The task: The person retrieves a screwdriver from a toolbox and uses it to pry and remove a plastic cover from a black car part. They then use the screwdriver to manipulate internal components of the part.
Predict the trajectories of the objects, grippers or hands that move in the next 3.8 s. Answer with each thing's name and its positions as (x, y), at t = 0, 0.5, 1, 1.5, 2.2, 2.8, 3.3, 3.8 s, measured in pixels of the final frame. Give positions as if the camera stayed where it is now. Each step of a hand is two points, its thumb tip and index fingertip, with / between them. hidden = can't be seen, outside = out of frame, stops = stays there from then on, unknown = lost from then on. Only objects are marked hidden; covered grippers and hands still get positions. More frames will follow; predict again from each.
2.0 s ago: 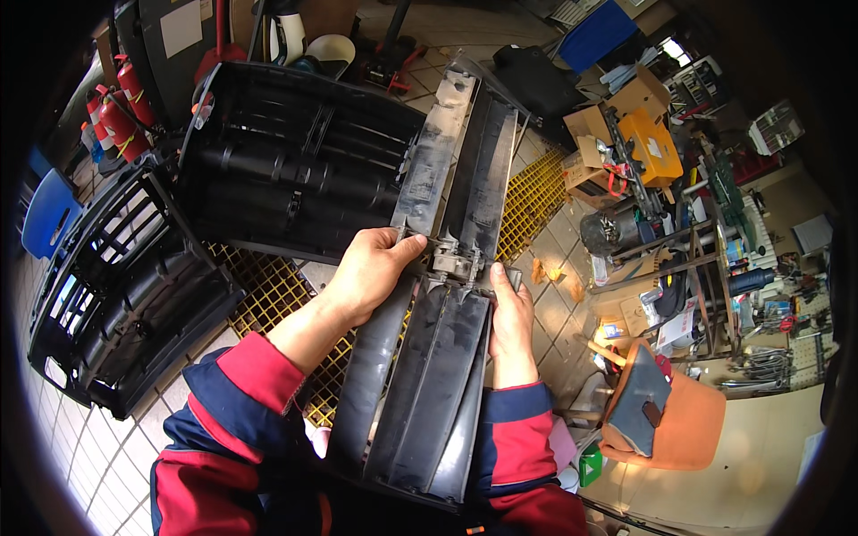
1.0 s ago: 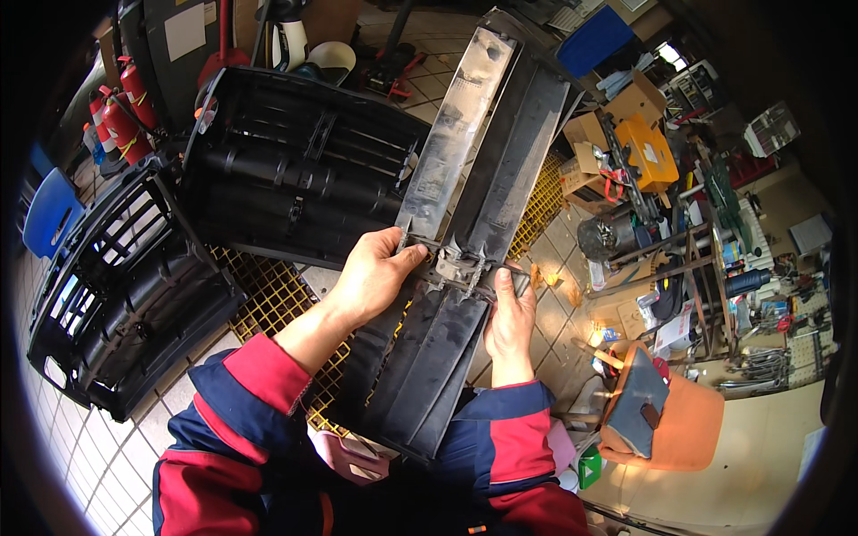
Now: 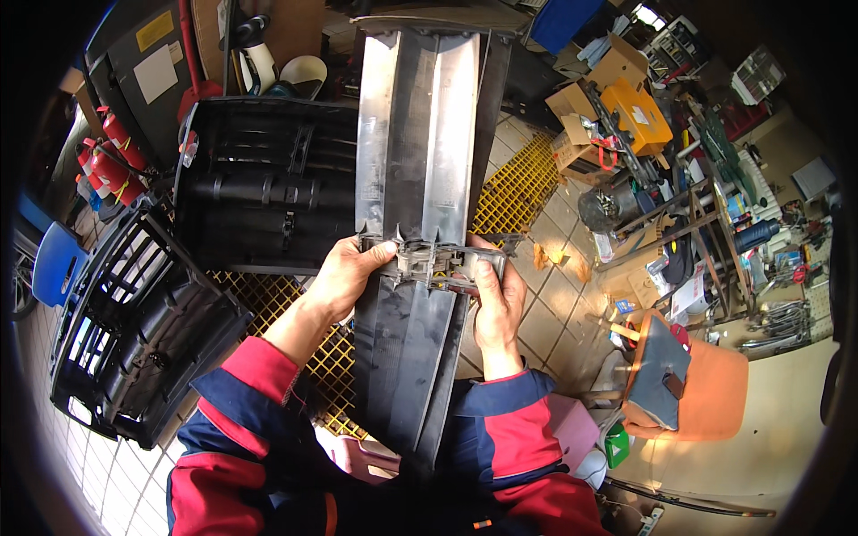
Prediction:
black louvered grille shutter: (424, 261) (419, 252) (421, 255) (381, 223) (498, 193) (590, 80) (659, 173) (697, 183)
left hand: (394, 242)/(403, 247) (389, 241)/(397, 240) (394, 246)/(401, 250) (339, 217)/(349, 225) (479, 185)/(491, 198) (584, 88)/(579, 86) (658, 172)/(652, 170) (699, 197)/(695, 194)
right hand: (482, 259)/(474, 239) (439, 267)/(493, 225) (437, 273)/(486, 226) (441, 332)/(475, 286) (502, 373)/(511, 367) (546, 439)/(529, 457) (641, 383)/(627, 392) (711, 327)/(702, 333)

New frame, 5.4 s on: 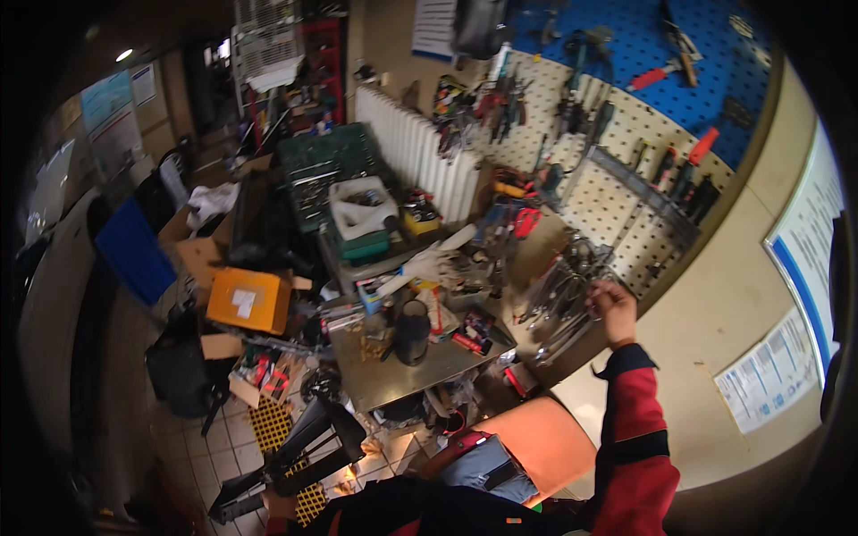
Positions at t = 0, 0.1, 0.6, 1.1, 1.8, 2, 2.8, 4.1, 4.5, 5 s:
black louvered grille shutter: (284, 469) (283, 480) (284, 511) (257, 466) (258, 442) (259, 439) (238, 430) (258, 412) (247, 438) (229, 443)
left hand: (291, 485)/(283, 475) (291, 497)/(283, 491) (298, 533)/(290, 524) (264, 498)/(267, 497) (241, 445)/(246, 444) (242, 445)/(249, 445) (229, 454)/(232, 458) (257, 430)/(258, 430) (244, 460)/(244, 459) (234, 445)/(233, 443)
right hand: (593, 297)/(587, 292) (593, 280)/(586, 276) (395, 453)/(389, 447) (362, 451)/(365, 437) (349, 464)/(355, 454) (347, 463)/(355, 455) (335, 456)/(344, 450) (360, 464)/(368, 456) (345, 451)/(350, 443) (362, 255)/(366, 261)

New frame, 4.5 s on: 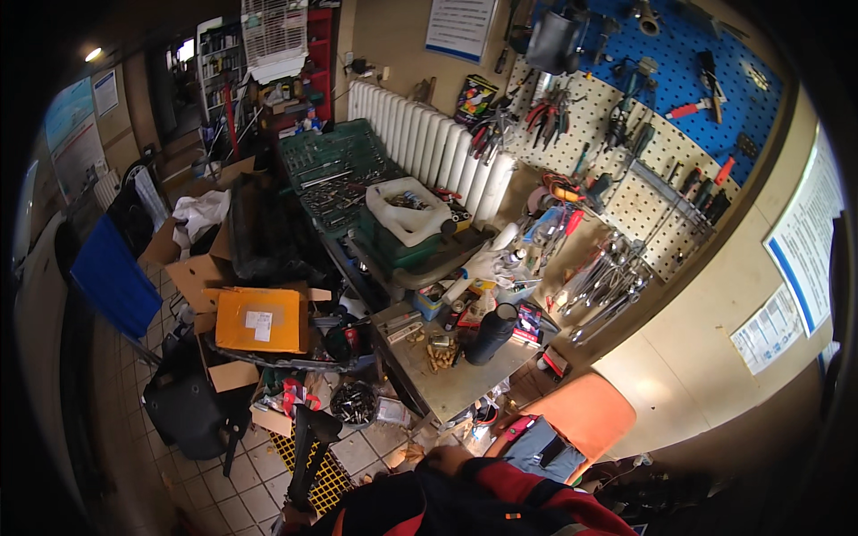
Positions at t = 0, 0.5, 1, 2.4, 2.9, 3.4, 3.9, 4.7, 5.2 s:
black louvered grille shutter: (303, 476) (286, 487) (250, 424) (265, 429) (261, 424) (253, 428) (255, 420) (257, 426) (268, 408)
white plastic jug tray of small parts: (406, 209) (406, 209) (408, 198) (370, 150) stops
dark green tool case: (404, 243) (404, 243) (404, 243) (399, 230) (399, 226) (408, 233) (396, 172) (386, 165) (386, 165)
teal screwdriver case: (401, 256) (401, 256) (401, 256) (401, 256) (401, 256) (401, 256) (401, 256) (396, 239) (396, 248)
left hand: (307, 502)/(305, 499) (293, 489)/(289, 486) (279, 408)/(274, 405) (266, 462)/(266, 460) (248, 442)/(250, 435) (259, 456)/(252, 452) (258, 446)/(251, 443) (247, 447)/(255, 448) (258, 423)/(265, 416)
right hand: (429, 464)/(427, 454) (419, 261)/(420, 267) (415, 235)/(420, 236) (379, 242)/(381, 215) (397, 252)/(405, 218) (430, 241)/(437, 245) (424, 179)/(422, 180) (379, 254)/(385, 229) (377, 269)/(376, 265)

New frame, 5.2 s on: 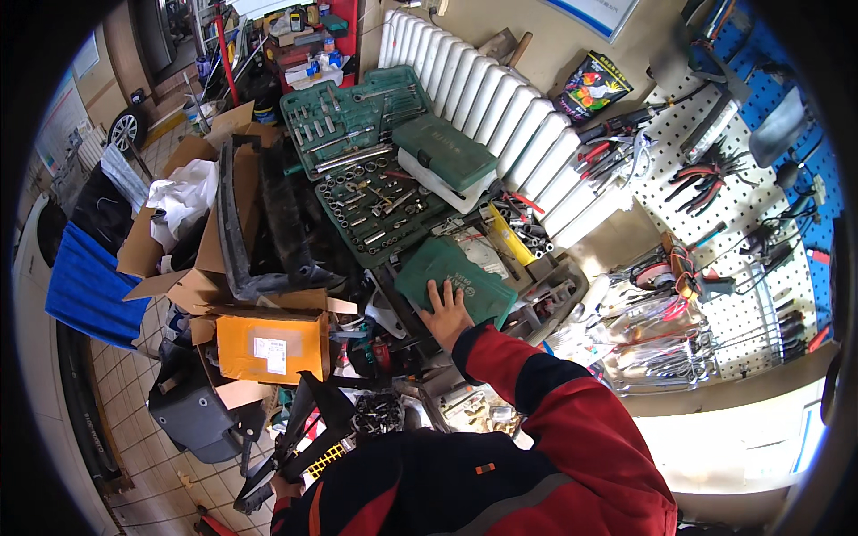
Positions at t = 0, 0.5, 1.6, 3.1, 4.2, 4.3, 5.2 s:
black louvered grille shutter: (292, 449) (284, 450) (283, 466) outside outside outside outside
left hand: (285, 467)/(291, 459) (287, 476)/(288, 470) (275, 486)/(281, 480) outside outside outside outside
right hand: (429, 318)/(426, 308) (434, 316)/(431, 307) (487, 277)/(485, 268) outside outside outside outside

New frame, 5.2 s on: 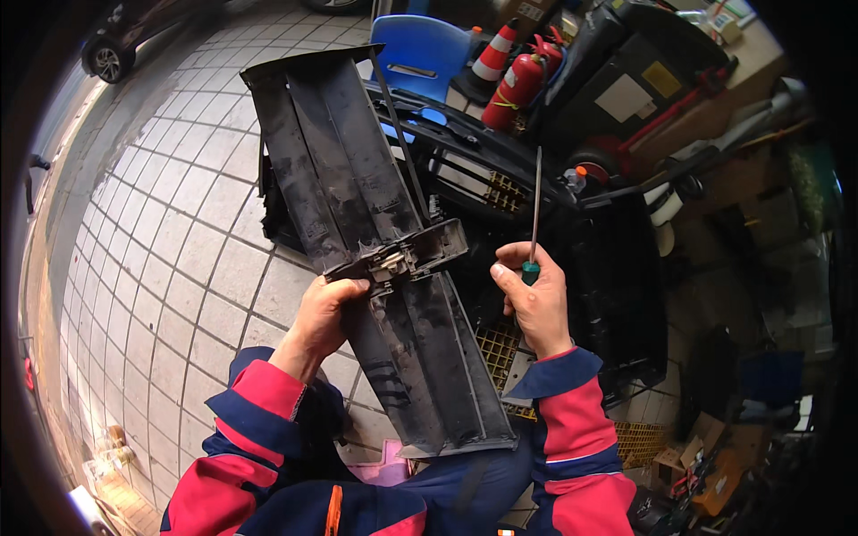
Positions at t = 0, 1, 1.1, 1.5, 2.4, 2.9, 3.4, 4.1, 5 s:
black louvered grille shutter: (389, 263) (544, 421) (560, 418) (553, 476) (535, 506) (532, 504) (534, 497) (536, 486) (558, 502)
green-handled screwdriver: (532, 248) (635, 399) (653, 401) (609, 526) outside outside (583, 529) (579, 526) (599, 530)
left hand: (364, 285)/(382, 267) (515, 390)/(530, 366) (522, 381)/(524, 349) (495, 513)/(534, 478) (482, 530)/(519, 506) (490, 529)/(516, 496) (498, 520)/(517, 493) (417, 517)/(420, 507) (372, 477)/(371, 451)
right hand: (494, 272)/(500, 263) (592, 408)/(591, 412) (609, 408)/(606, 414) (582, 502)/(582, 501) (563, 521)/(561, 522) (559, 521)/(563, 520) (563, 514)/(568, 510) (560, 514)/(564, 509) (584, 516)/(592, 505)

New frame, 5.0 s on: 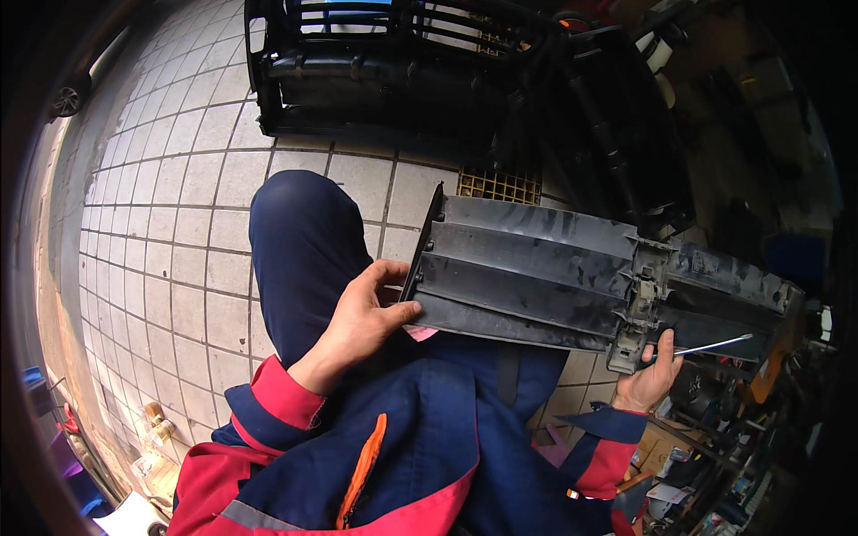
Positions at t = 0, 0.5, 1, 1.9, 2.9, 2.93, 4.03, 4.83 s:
black louvered grille shutter: (646, 295) (645, 302) (558, 289) (590, 332) (589, 338) (584, 343) (503, 379) (524, 386)
green-handled screwdriver: (690, 351) (697, 358) (635, 348) (634, 394) (639, 359) (634, 358) (556, 353) (602, 361)
left hand: (420, 304)/(414, 273) (421, 289)/(419, 275) (468, 335)/(473, 292) (583, 331)/(590, 193) (620, 314)/(653, 300) (612, 318)/(638, 307) (512, 380)/(539, 354) (536, 360)/(545, 350)
right hand: (671, 333)/(674, 321) (678, 339)/(682, 330) (600, 347)/(615, 340) (596, 379)/(597, 373) (602, 356)/(607, 351) (601, 356)/(606, 351) (553, 377)/(553, 366) (557, 380)/(564, 373)

